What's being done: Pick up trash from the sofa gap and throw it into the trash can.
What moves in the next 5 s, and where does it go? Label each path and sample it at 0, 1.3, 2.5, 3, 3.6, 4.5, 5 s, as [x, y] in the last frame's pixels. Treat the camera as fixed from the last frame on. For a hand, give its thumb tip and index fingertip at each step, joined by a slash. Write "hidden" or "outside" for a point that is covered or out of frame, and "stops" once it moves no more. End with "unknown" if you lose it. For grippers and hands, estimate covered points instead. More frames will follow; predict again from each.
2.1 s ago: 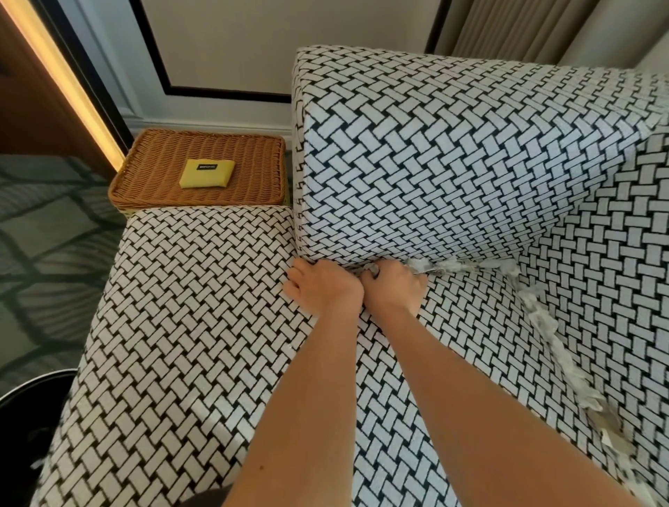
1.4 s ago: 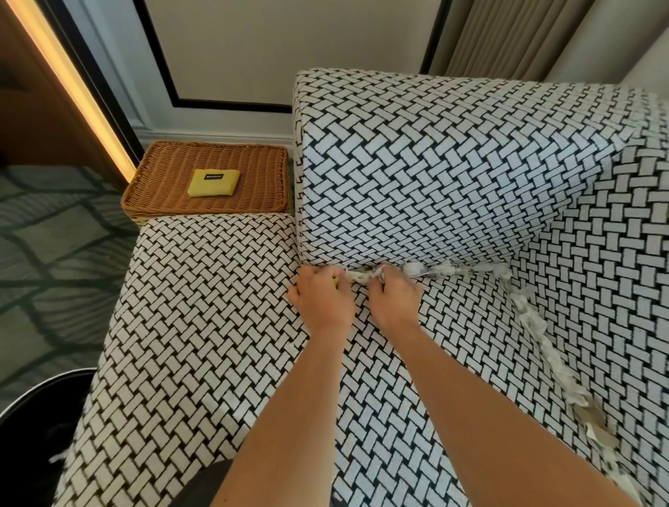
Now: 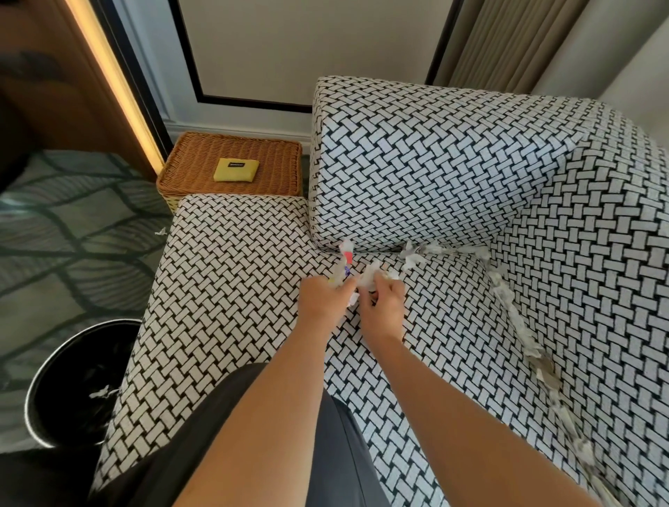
white wrappers with pink and green print: [344, 263] [299, 274] [293, 319] [157, 316] [98, 387] [104, 368] [104, 368]
crumpled white tissue: [372, 277] [352, 269] [334, 290] [189, 303] [115, 346] [95, 402] [95, 402]
left hand: [349, 275]/[339, 300] [294, 265]/[300, 274] [247, 282]/[265, 303] [100, 269]/[102, 299] [22, 362]/[31, 376] [93, 340]/[112, 334] [226, 307]/[238, 302]
right hand: [365, 286]/[377, 268] [343, 265]/[350, 268] [335, 289]/[330, 285] [163, 286]/[174, 308] [82, 327]/[86, 352] [135, 339]/[129, 321] [312, 321]/[310, 289]

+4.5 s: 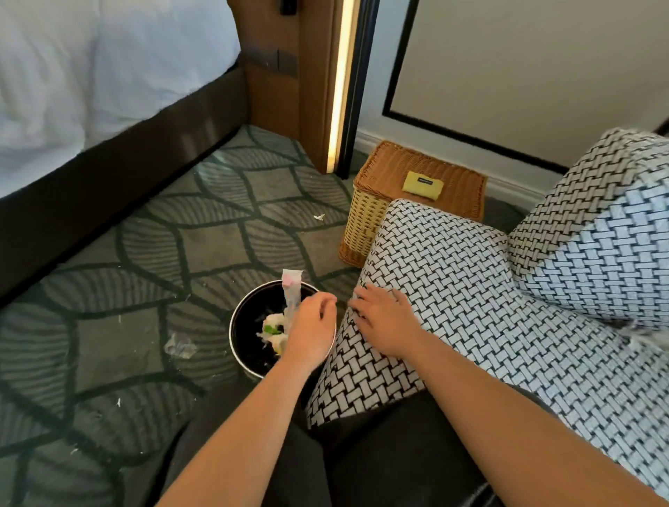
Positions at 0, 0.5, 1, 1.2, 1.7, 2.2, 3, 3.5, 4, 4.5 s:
white and tan paper scraps: [636, 337] [636, 337] [636, 337] [636, 337] [636, 337] [636, 337] [624, 325] [634, 343] [583, 368] [473, 317]
white tissue wad: [660, 341] [660, 341] [660, 341] [660, 341] [660, 341] [660, 341] [657, 340] [654, 339] [632, 354] [508, 314]
left hand: [332, 299]/[340, 299] [472, 319]/[464, 316] [595, 369]/[574, 363] [630, 380]/[609, 345] [640, 361]/[637, 324] [642, 340]/[633, 322] [624, 318]/[619, 317] [666, 329]/[636, 352] [593, 345]/[599, 367] [484, 298]/[482, 309]
right hand: [355, 310]/[347, 292] [521, 363]/[521, 329] [635, 397]/[655, 374] [655, 387]/outside outside [654, 337]/outside [651, 333]/[667, 343] [662, 339]/[659, 340] [646, 363]/[641, 360] [531, 310]/[522, 307]

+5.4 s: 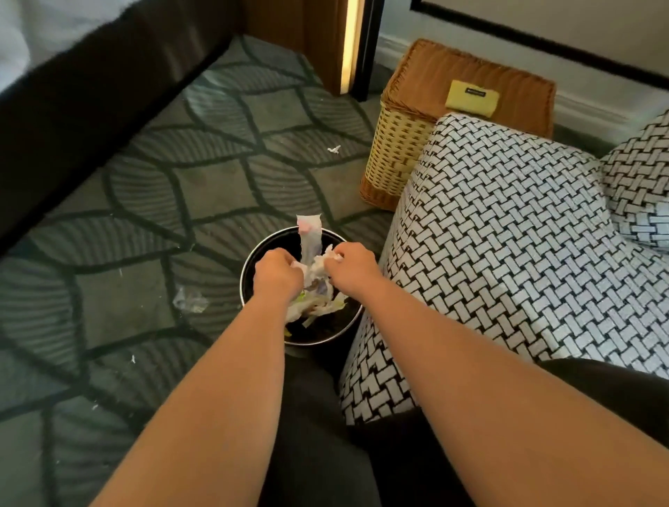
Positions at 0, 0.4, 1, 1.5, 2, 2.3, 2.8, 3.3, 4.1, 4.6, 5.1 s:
white and tan paper scraps: [303, 272] [313, 302] [313, 302] hidden hidden hidden hidden hidden hidden hidden hidden
white tissue wad: [326, 262] [331, 299] [331, 299] hidden hidden hidden hidden hidden hidden hidden hidden
left hand: [292, 266]/[292, 263] [297, 273]/[301, 278] [374, 230]/[367, 251] outside/[632, 308] outside outside outside outside outside outside outside
right hand: [330, 260]/[333, 271] [335, 263]/[334, 254] [436, 234]/[429, 221] outside outside outside outside outside outside outside outside

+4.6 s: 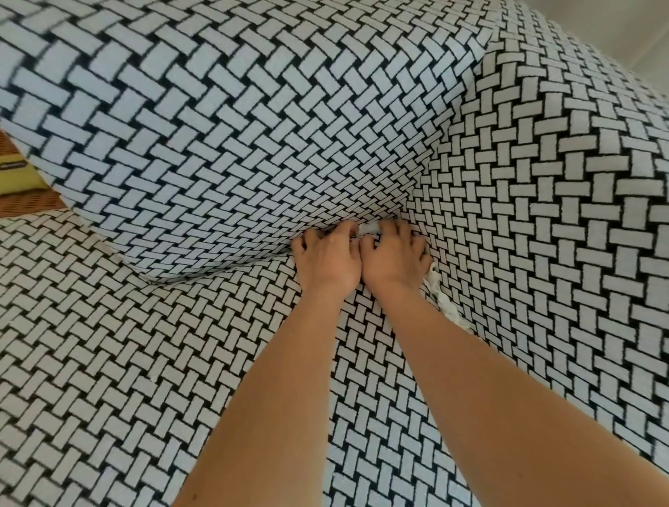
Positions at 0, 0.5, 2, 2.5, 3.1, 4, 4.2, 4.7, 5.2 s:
small white tissue piece: [367, 228] [362, 232] [351, 272] [317, 275] [238, 360] hidden hidden outside hidden
small white paper scrap: hidden hidden [395, 235] [377, 231] [352, 327] hidden hidden outside hidden
left hand: [353, 233]/[353, 223] [351, 235]/[356, 224] [341, 251]/[328, 267] [312, 284]/[311, 274] [257, 343]/[262, 364] outside outside outside outside
right hand: [371, 235]/[383, 220] [378, 230]/[371, 226] [391, 218]/[377, 238] [369, 247]/[364, 238] [332, 313]/[325, 320] outside outside outside outside

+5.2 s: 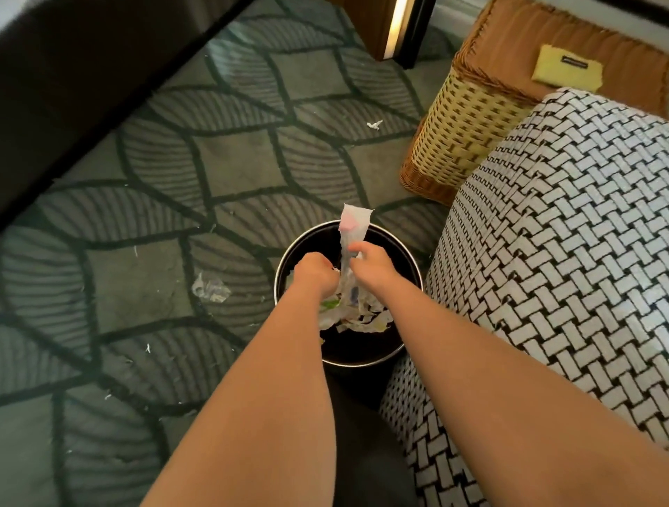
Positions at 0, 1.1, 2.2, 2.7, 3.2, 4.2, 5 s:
left hand: [332, 271]/[334, 274] [421, 250]/[426, 261] outside outside outside outside outside
right hand: [353, 261]/[346, 247] [445, 261]/[441, 224] outside outside outside outside outside

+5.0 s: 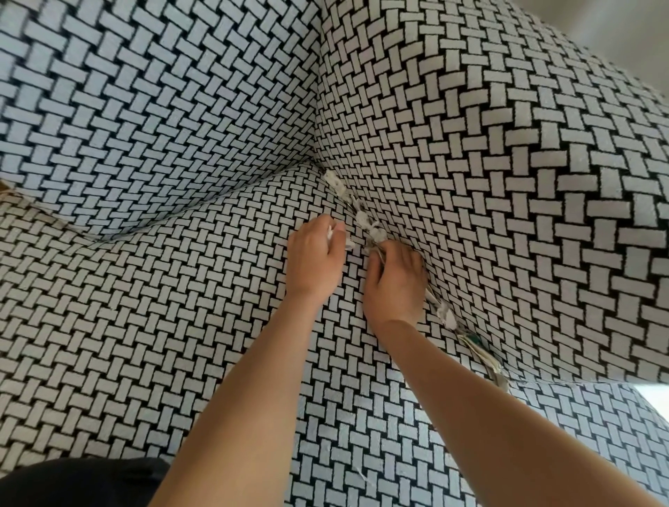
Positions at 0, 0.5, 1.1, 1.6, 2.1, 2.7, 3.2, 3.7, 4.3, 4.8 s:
torn white tissue scraps: [341, 237] [339, 238] [316, 276] [266, 355] hidden hidden outside outside hidden hidden
brown and white paper scraps: [378, 253] [376, 259] [372, 265] [360, 307] [72, 385] outside outside outside stops
left hand: [341, 222]/[340, 237] [339, 222]/[340, 234] [310, 251]/[319, 267] [274, 341]/[282, 385] [33, 346]/[48, 421] outside outside outside outside outside/[45, 399]
right hand: [376, 252]/[377, 252] [369, 254]/[375, 242] [365, 255]/[364, 257] [326, 292]/[337, 317] [106, 313]/[110, 361] outside outside outside outside [158, 329]/[157, 301]

